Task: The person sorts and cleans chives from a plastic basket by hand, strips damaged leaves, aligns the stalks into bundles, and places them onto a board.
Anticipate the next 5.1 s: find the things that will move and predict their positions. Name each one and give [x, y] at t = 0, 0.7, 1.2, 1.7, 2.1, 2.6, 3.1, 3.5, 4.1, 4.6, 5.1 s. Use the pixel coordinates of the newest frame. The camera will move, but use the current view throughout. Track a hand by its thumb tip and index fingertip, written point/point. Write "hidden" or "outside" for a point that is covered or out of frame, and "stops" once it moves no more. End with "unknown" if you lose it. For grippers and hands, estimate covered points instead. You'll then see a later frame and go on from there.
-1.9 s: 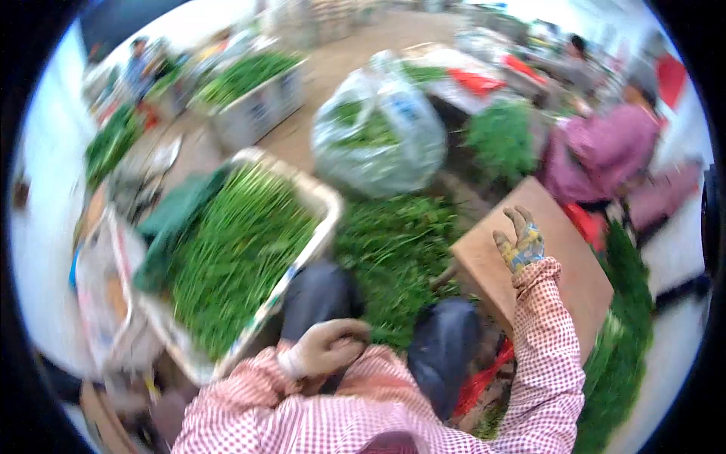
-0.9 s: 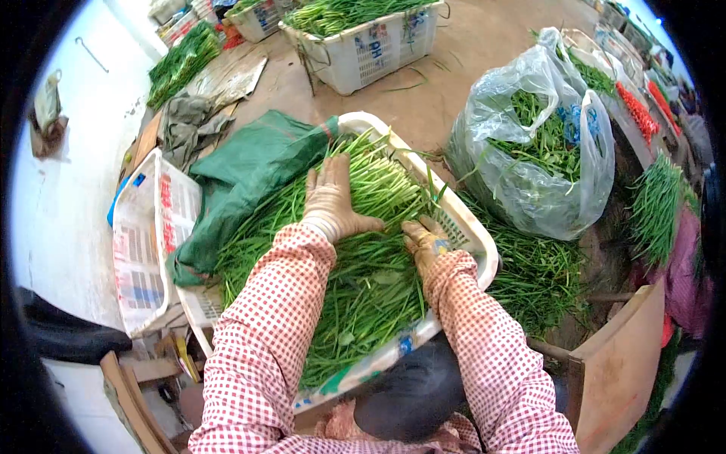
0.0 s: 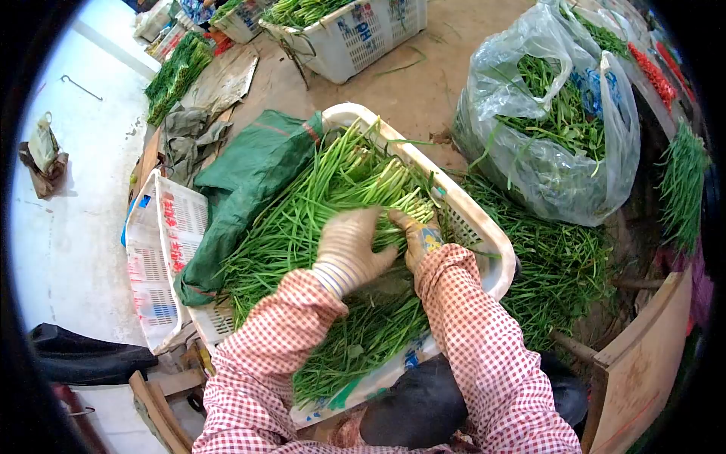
bunch of chives: [357, 233] [364, 281] [370, 337] [536, 353] hidden outside outside hidden hidden outside outside
left hand: [393, 256]/[372, 202] [396, 277]/[385, 242] [377, 250]/[384, 230] [360, 285]/[385, 259] outside outside unknown
right hand: [390, 215]/[417, 204] [375, 265]/[421, 216] [383, 338]/[380, 307] [636, 337]/[648, 304] unknown

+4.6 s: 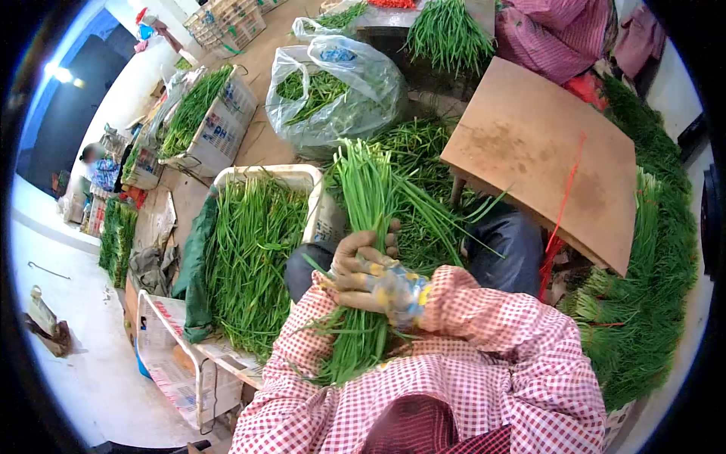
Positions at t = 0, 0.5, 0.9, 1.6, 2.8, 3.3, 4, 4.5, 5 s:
bunch of chives: [365, 244] [366, 258] [385, 274] [361, 270] [373, 278] hidden hidden hidden hidden
handful of damaged chive leaves: [437, 216] [454, 219] [428, 147] [410, 246] [377, 211] [403, 161] [355, 198] [404, 217] [369, 188]
left hand: [364, 229]/[389, 222] [364, 329]/[379, 299] [377, 341]/[390, 311] [372, 323]/[383, 302] [364, 336]/[370, 299] unknown
right hand: [372, 307]/[338, 298] [436, 199]/[405, 191] [410, 166]/[407, 169] [408, 251]/[399, 256] [387, 251]/[379, 222] [402, 185]/[399, 179] [374, 213]/[380, 206] [430, 232]/[427, 225] [376, 210]/[368, 211]

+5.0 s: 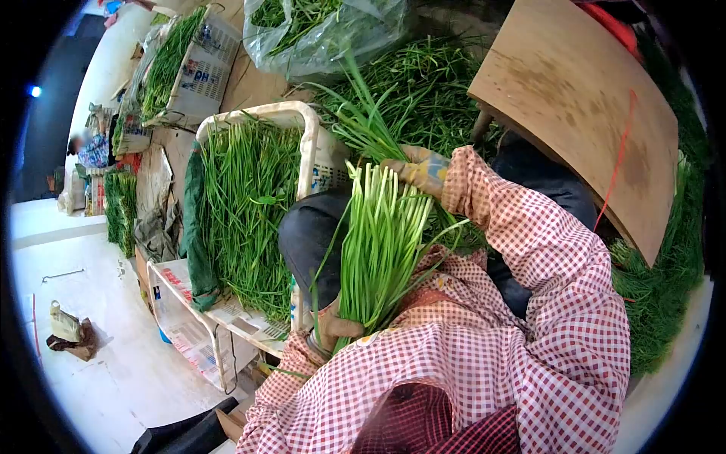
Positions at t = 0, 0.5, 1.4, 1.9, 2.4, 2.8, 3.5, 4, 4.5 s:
bunch of chives: hidden hidden hidden hidden hidden hidden [382, 238] [430, 250] [435, 261]
handful of damaged chive leaves: [372, 131] [373, 157] [418, 90] hidden hidden hidden hidden hidden hidden
right hand: [382, 161]/[373, 158] [405, 210]/[400, 158] [417, 129]/[418, 115] [408, 237]/[397, 215] [439, 123]/[438, 121] [418, 135]/[423, 132] [471, 219]/[407, 154] [451, 205]/[437, 149] [461, 218]/[434, 174]

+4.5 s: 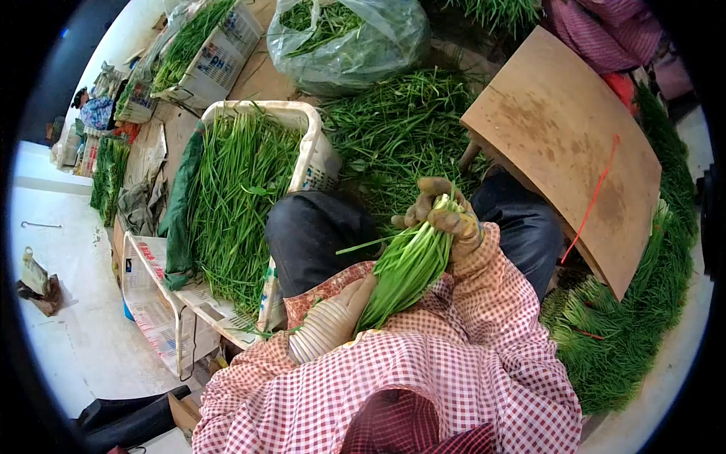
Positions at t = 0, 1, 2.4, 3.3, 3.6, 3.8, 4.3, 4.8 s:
bunch of chives: [411, 261] [332, 184] [605, 52] [323, 110] [283, 121] [289, 132] [294, 128] [244, 140]
left hand: [373, 322]/[369, 275] [293, 187]/[390, 151] [588, 86]/[591, 96] [367, 106]/[370, 104] [289, 108]/[301, 95] [292, 122]/[303, 89] [316, 114]/[321, 107] [250, 129]/[250, 107]
right hand: [440, 219]/[421, 179] [355, 258]/[375, 239] [612, 100]/[603, 64] [409, 219]/[380, 185] [431, 275]/[426, 260] [470, 197]/[471, 185] [409, 242]/[423, 218] [416, 301]/[415, 288]

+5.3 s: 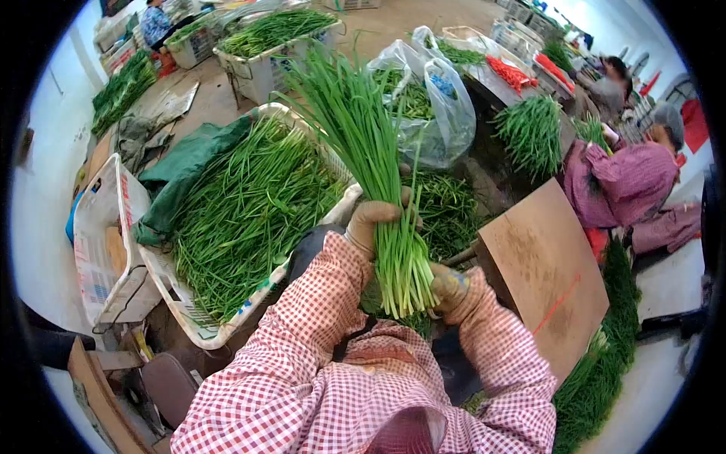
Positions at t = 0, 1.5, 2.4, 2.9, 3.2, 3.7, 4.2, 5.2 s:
bunch of chives: [377, 182] [409, 234] [429, 213] [436, 276] [438, 260] [505, 158] [537, 264] [534, 280]
left hand: [393, 213]/[406, 168] [443, 249]/[450, 247] [415, 211]/[423, 197] [416, 213]/[419, 190] [434, 304]/[463, 288] [397, 321]/[408, 304] [393, 314]/[403, 299] [550, 250]/[549, 244]
right hand: [432, 281]/[389, 268] [453, 294]/[464, 255] [483, 272]/[487, 243] [488, 287]/[483, 269] [498, 280]/[485, 241] [562, 164]/[552, 140] [581, 306]/[581, 299] [556, 343]/[572, 326]

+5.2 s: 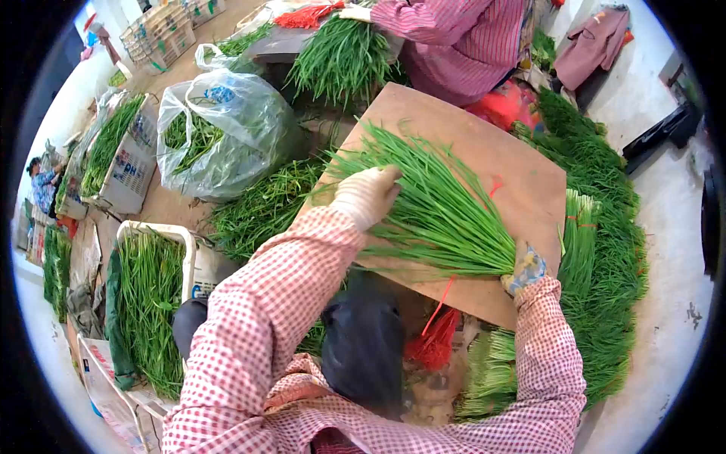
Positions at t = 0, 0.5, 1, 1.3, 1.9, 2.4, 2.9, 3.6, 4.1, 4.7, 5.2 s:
bunch of chives: [437, 210] [426, 207] [402, 205] [395, 198] stops
bunch of chives: hidden hidden hidden hidden [139, 266] [154, 269] [149, 267] [151, 267] [151, 266] [156, 275] [148, 276]
left hand: [396, 185]/[393, 176] [322, 180]/[319, 173] [188, 361]/[184, 350] [166, 304]/[147, 291] [153, 272]/[133, 259] [167, 274]/[147, 265] [166, 275]/[153, 262] [155, 271]/[151, 267] [156, 272]/[151, 267] [164, 292]/[145, 271] [163, 296]/[142, 274]
right hand: [504, 274]/[518, 240] [513, 270]/[524, 237] [425, 190]/[418, 146] [191, 294]/[194, 280] [246, 297]/[249, 287] [223, 297]/[221, 287] [181, 288]/[181, 282] [158, 243]/[161, 239] [169, 251]/[175, 249] [163, 253]/[163, 254] [154, 259]/[156, 247]

